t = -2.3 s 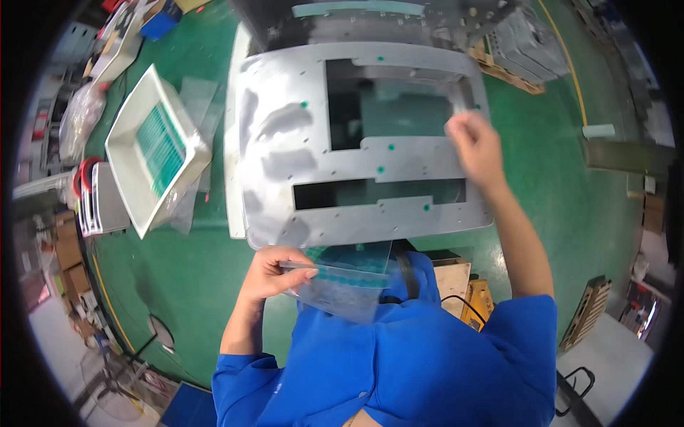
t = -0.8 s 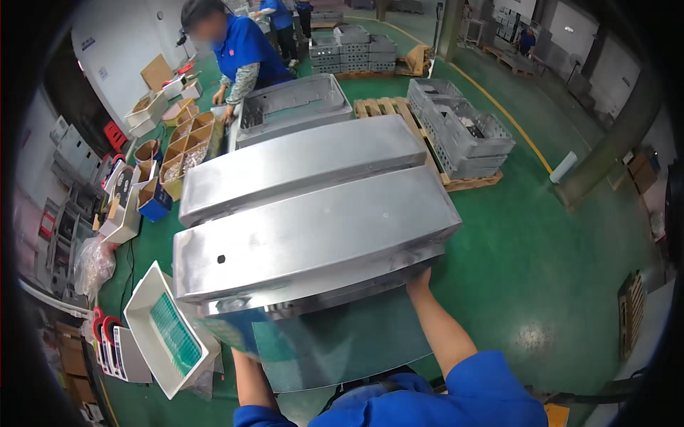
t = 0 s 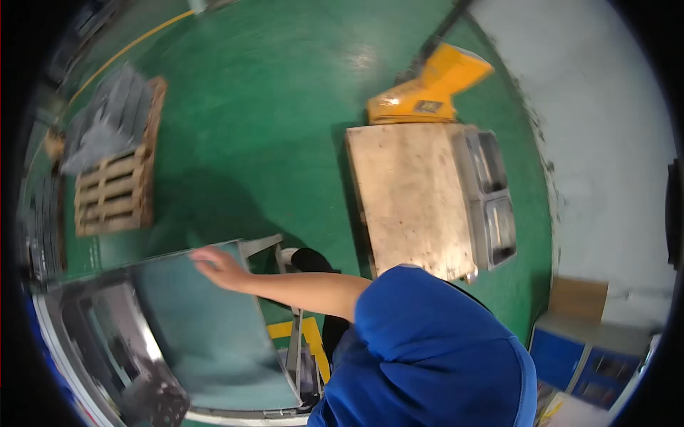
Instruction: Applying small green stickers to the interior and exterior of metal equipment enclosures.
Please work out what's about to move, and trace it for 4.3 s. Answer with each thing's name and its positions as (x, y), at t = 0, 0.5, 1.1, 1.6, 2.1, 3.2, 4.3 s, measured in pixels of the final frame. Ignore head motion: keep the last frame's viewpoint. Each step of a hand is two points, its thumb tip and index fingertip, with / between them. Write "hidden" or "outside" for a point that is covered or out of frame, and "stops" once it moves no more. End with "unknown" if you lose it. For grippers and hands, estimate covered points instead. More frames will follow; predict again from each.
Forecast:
metal enclosure: (496, 230) (496, 230) (502, 232) (479, 234) (228, 329) (205, 337) (205, 337)
clear sheet of green stickers: hidden hidden hidden (357, 359) outside (229, 389) (237, 371)
small green round sticker: hidden hidden hidden hidden hidden (214, 384) (171, 284)
left hand: (163, 387)/(166, 397) (343, 288)/(334, 294) (382, 398)/(383, 404) (351, 376)/(351, 376) outside (220, 392)/(219, 391) (223, 380)/(230, 379)
right hand: (198, 266)/(194, 256) (485, 260)/(483, 261) (496, 246)/(501, 245) (495, 257)/(494, 231) (306, 361)/(281, 356) (212, 382)/(209, 379) (170, 285)/(169, 283)

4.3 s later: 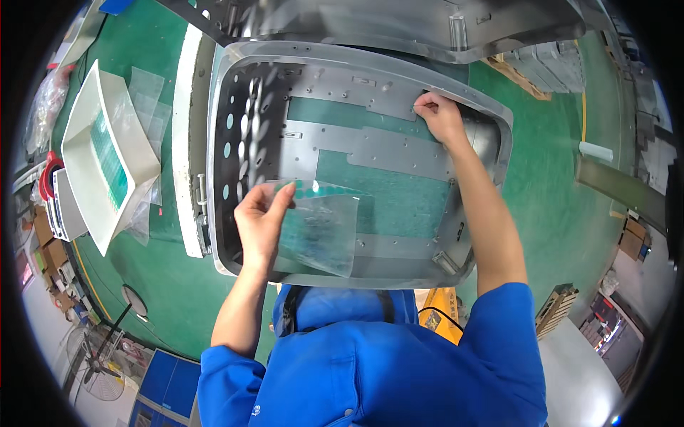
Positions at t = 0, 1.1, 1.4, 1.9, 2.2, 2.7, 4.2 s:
clear sheet of green stickers: (317, 226) (320, 222) (320, 222) (321, 221) (321, 221) (332, 227) (336, 242)
right hand: (415, 109)/(416, 106) (411, 113)/(412, 111) (411, 113)/(413, 110) (411, 112)/(413, 110) (418, 115)/(414, 107) (410, 135)/(409, 112) (372, 134)/(372, 133)

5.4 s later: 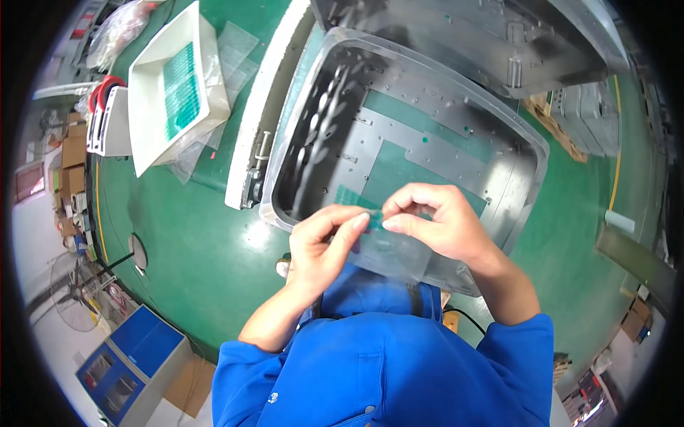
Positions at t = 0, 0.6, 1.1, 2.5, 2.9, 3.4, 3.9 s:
clear sheet of green stickers: (387, 240) (340, 332) (352, 300) (388, 259) (387, 258) (363, 272) (347, 277)
small green round sticker: hidden hidden (348, 272) (428, 158) stops
left hand: (361, 221)/(363, 223) (330, 301)/(327, 297) (344, 274)/(344, 270) (355, 232)/(351, 234) (355, 232)/(351, 234) (345, 246)/(346, 246) (336, 253)/(337, 250)
right hand: (389, 231)/(386, 219) (344, 302)/(343, 292) (363, 273)/(361, 270) (433, 159)/(433, 158) (430, 161)/(435, 153) (363, 248)/(360, 230) (348, 250)/(347, 243)

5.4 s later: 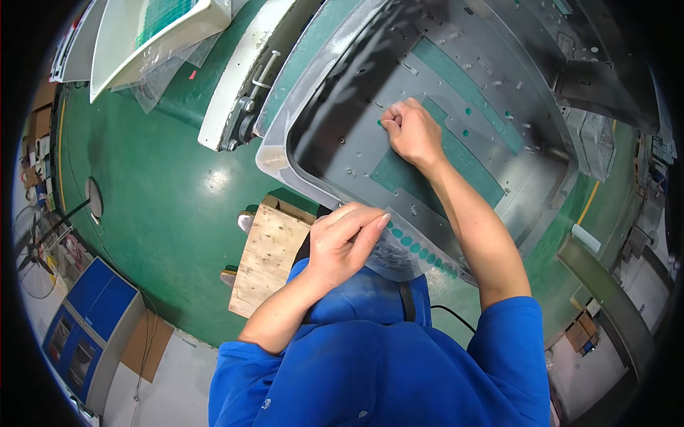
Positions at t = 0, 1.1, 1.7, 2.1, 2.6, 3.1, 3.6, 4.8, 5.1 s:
clear sheet of green stickers: (406, 251) (399, 257) (416, 278) (419, 288) (402, 286) (372, 275) (363, 274) (367, 282) (378, 287)
small green round sticker: hidden hidden hidden hidden (439, 257) (414, 203) stops
left hand: (382, 218)/(384, 215) (386, 251)/(382, 238) (394, 276)/(394, 267) (417, 273)/(414, 264) (412, 259)/(412, 252) (361, 270)/(360, 266) (360, 271)/(359, 266) (365, 274)/(364, 270) (375, 273)/(376, 268)
right hand: (386, 122)/(388, 122) (416, 260)/(419, 243) (426, 280)/(427, 268) (433, 272)/(429, 261) (445, 256)/(444, 253) (418, 201)/(418, 200) (415, 202)/(415, 201) (411, 206)/(415, 193) (417, 192)/(423, 179)

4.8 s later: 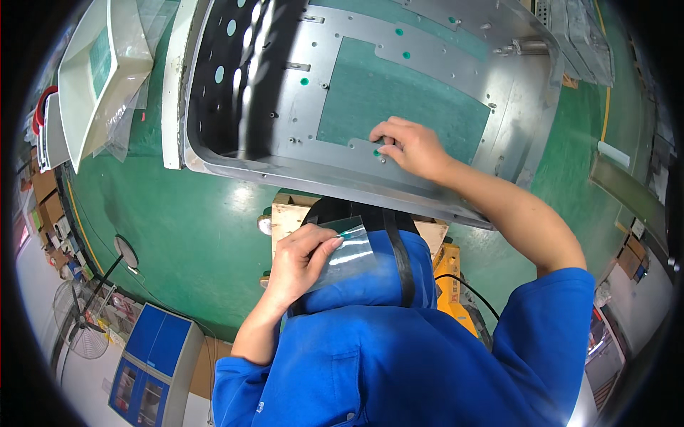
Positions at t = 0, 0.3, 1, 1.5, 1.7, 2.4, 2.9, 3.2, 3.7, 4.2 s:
clear sheet of green stickers: (342, 250) (337, 253) (481, 86) (368, 78) (351, 75) (359, 75) (357, 83) (356, 83) (358, 82) (249, 51)
small green round sticker: hidden hidden (611, 55) (534, 110) (517, 123) (482, 146) (482, 146) (478, 146) (485, 147) (485, 147)
left hand: (336, 242)/(335, 238) (330, 238)/(329, 231) (489, 39)/(496, 30) (407, 19)/(408, 15) (391, 19)/(391, 17) (394, 31)/(395, 27) (389, 33)/(390, 29) (390, 32)/(389, 27) (392, 28)/(389, 25) outside
right hand: (382, 155)/(380, 141) (379, 138)/(382, 122) (533, 72)/(541, 63) (477, 130)/(477, 132) (467, 153)/(469, 154) (466, 151)/(466, 152) (464, 149)/(466, 153) (463, 150)/(463, 153) (459, 155)/(472, 159) (443, 154)/(450, 154)

